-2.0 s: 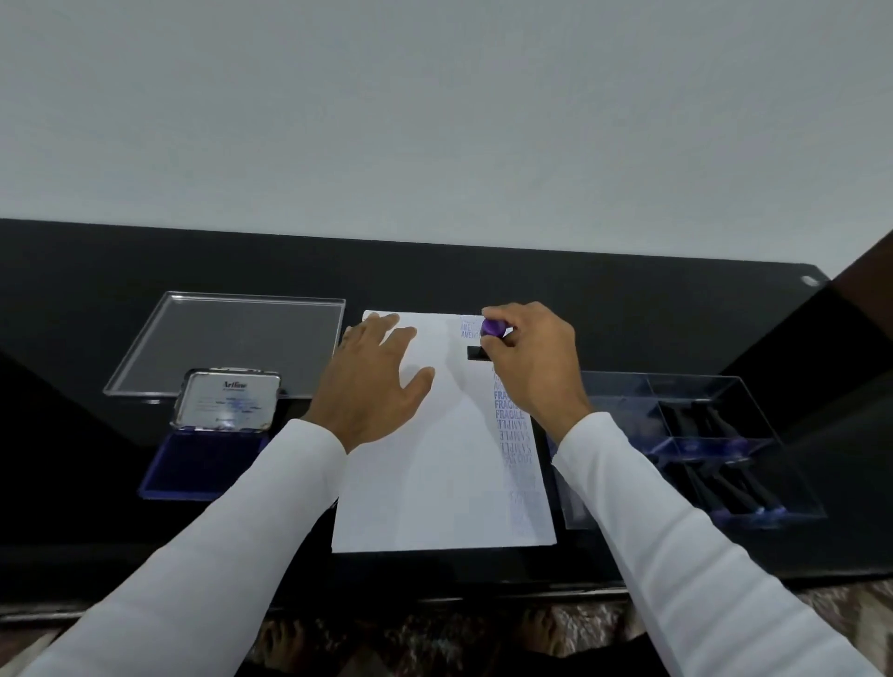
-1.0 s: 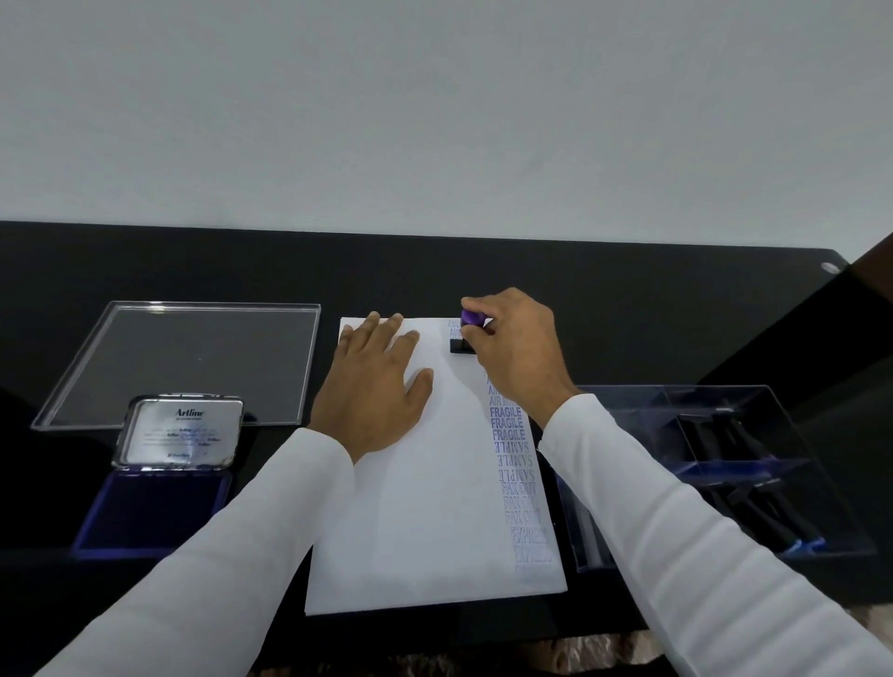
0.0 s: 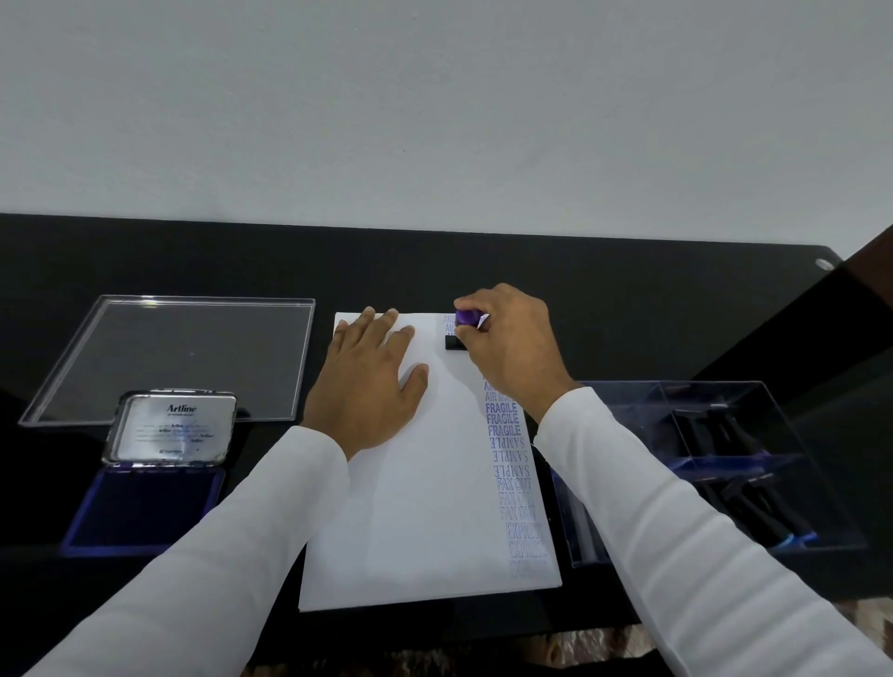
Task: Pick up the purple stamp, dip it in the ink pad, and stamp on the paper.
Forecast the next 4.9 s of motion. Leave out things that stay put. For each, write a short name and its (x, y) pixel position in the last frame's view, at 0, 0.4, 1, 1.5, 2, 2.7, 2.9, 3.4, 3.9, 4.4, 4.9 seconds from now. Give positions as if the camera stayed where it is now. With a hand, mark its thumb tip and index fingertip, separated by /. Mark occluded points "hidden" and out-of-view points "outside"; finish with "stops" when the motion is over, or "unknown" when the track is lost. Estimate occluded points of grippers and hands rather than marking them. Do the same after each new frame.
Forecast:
black rubber stamp with purple knob: (465, 329) (464, 328) (464, 331) (464, 331) (464, 328) (463, 328) (465, 328) (469, 322) (512, 315) stops
right hand: (458, 327)/(462, 301) (458, 322)/(464, 295) (457, 327)/(461, 306) (457, 324)/(463, 300) (458, 321)/(463, 295) (458, 323)/(465, 294) (458, 323)/(465, 295) (470, 312)/(475, 286) (519, 300)/(524, 287) stops

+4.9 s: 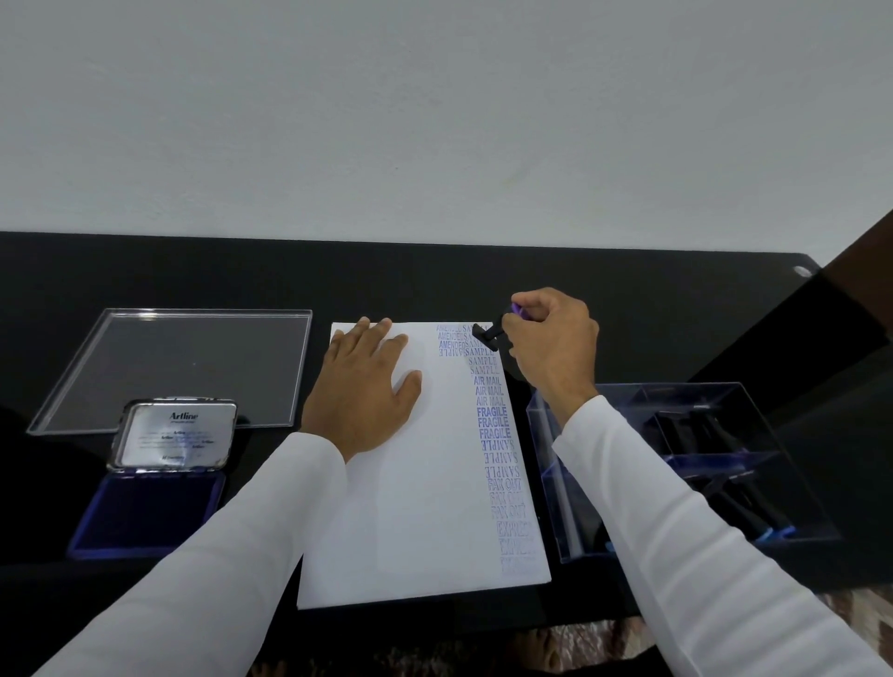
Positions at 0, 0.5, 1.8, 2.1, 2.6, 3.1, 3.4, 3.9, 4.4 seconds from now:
black rubber stamp with purple knob: (501, 325) (501, 326) (150, 452) (112, 487) (103, 504) (104, 507) (103, 514) (104, 503) (104, 512)
left hand: (418, 369)/(401, 333) (418, 369)/(401, 335) (80, 536)/(62, 462) (53, 576)/(46, 488) (68, 571)/(60, 496) (78, 563)/(61, 491) (75, 566)/(62, 492) (81, 559)/(60, 492) (81, 559)/(62, 491)
right hand: (507, 310)/(515, 296) (508, 311)/(513, 297) (147, 447)/(141, 408) (103, 484)/(98, 449) (91, 506)/(90, 465) (85, 510)/(88, 466) (89, 525)/(89, 486) (88, 504)/(89, 460) (90, 521)/(89, 480)

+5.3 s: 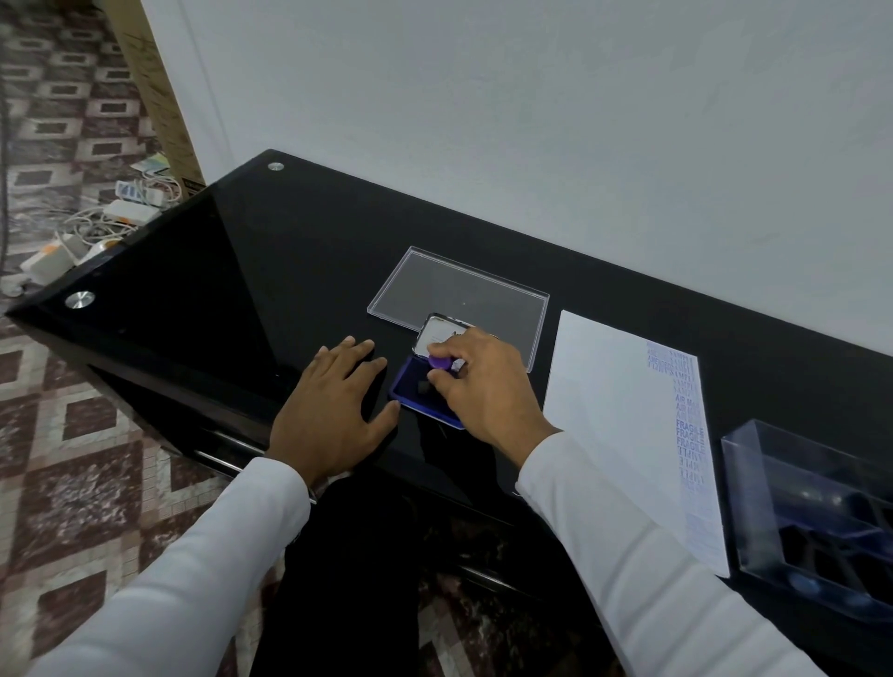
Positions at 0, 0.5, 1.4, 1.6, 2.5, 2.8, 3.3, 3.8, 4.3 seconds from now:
black rubber stamp with purple knob: (435, 373) (437, 377) (436, 377) (437, 374) (436, 374) (437, 375) (443, 371) (561, 371) (697, 394)
left hand: (398, 401)/(382, 355) (398, 400)/(382, 355) (398, 401)/(382, 354) (399, 401)/(383, 354) (398, 401)/(382, 355) (399, 400)/(383, 354) (399, 396)/(383, 350) (504, 384)/(490, 328) (617, 399)/(604, 351)
right hand: (433, 368)/(432, 341) (430, 379)/(432, 355) (432, 378)/(434, 354) (434, 370)/(433, 345) (432, 371)/(433, 344) (433, 373)/(434, 345) (442, 368)/(445, 339) (560, 368)/(565, 344) (701, 389)/(705, 371)

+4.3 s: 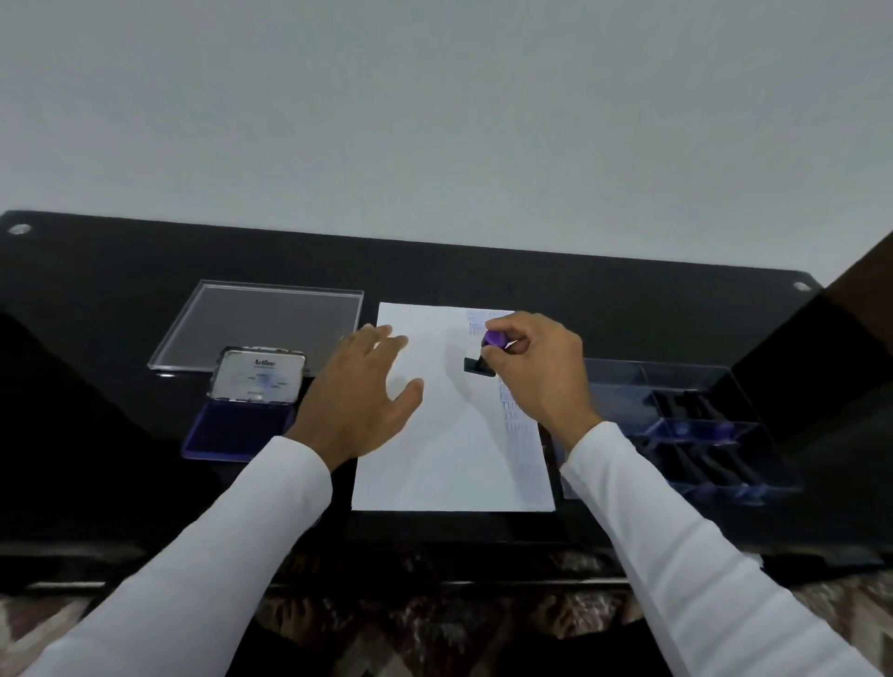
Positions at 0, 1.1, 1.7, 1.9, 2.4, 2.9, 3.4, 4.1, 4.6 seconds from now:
black rubber stamp with purple knob: (488, 352) (490, 317) stops
left hand: (420, 379)/(404, 335) (452, 340)/(440, 316) stops
right hand: (490, 346)/(489, 328) (487, 310)/(490, 290) (483, 315)/(485, 295) (481, 315)/(483, 296) (480, 318)/(483, 302) (479, 317)/(482, 302) (479, 319)/(482, 304) (479, 319)/(483, 306) (480, 313)/(485, 297)

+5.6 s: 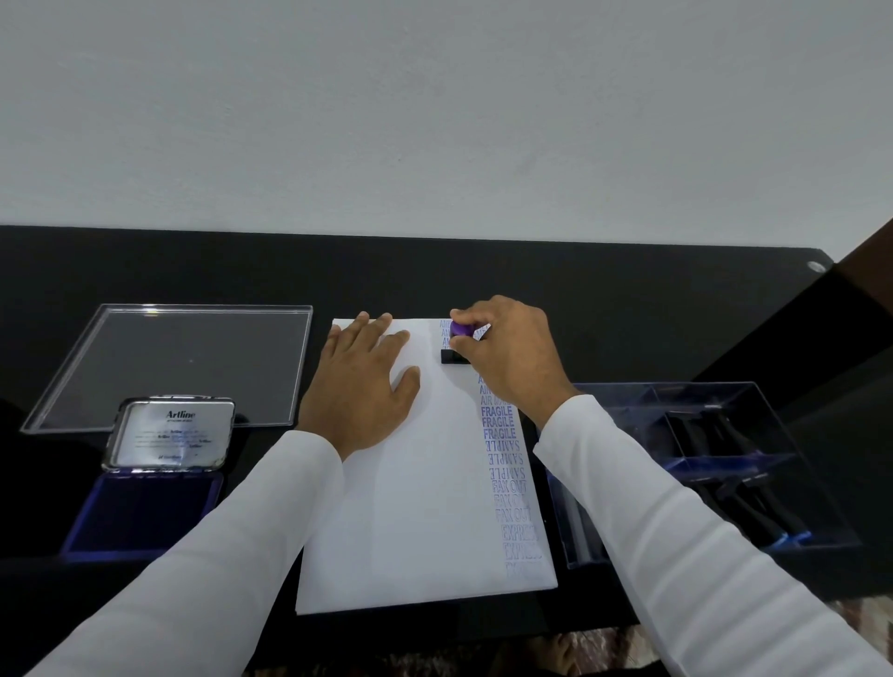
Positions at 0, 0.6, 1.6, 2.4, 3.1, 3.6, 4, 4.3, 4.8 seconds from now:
black rubber stamp with purple knob: (459, 342) (459, 340) (459, 342) (487, 325) (509, 328) (508, 327) (507, 327) (482, 340) (318, 401)
left hand: (417, 367)/(403, 331) (416, 367)/(403, 331) (416, 367)/(403, 331) (413, 366)/(402, 332) (414, 367)/(402, 332) (417, 366)/(403, 330) (419, 365)/(403, 329) (404, 364)/(382, 321) (214, 467)/(192, 409)
right hand: (452, 336)/(457, 314) (451, 331)/(460, 308) (452, 336)/(457, 314) (498, 308)/(502, 296) (522, 307)/(520, 295) (521, 307)/(522, 294) (518, 306)/(519, 294) (494, 323)/(495, 306) (320, 385)/(319, 360)

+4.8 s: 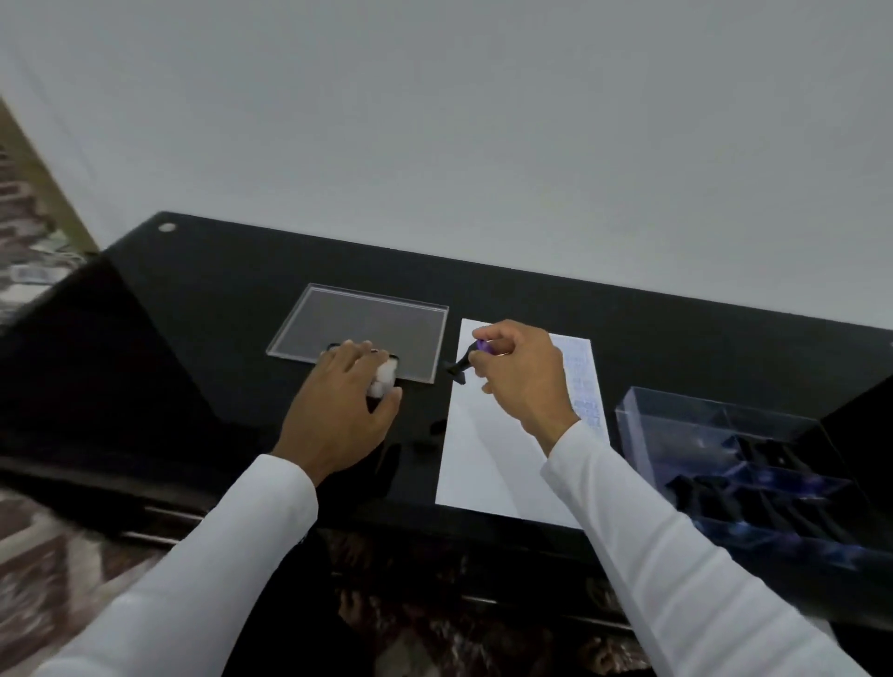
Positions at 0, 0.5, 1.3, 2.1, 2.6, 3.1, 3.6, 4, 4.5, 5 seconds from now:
black rubber stamp with purple knob: (469, 359) (354, 384) (332, 398) stops
left hand: (397, 388)/(384, 351) (297, 426)/(280, 382) (287, 438)/(277, 399) stops
right hand: (473, 347)/(474, 331) (358, 379)/(355, 353) (330, 393)/(327, 372) (327, 392)/(325, 372) (328, 404)/(327, 382) (329, 392)/(326, 370) (329, 394)/(328, 370) (330, 402)/(328, 378) (330, 395)/(330, 370) (328, 406)/(328, 382)

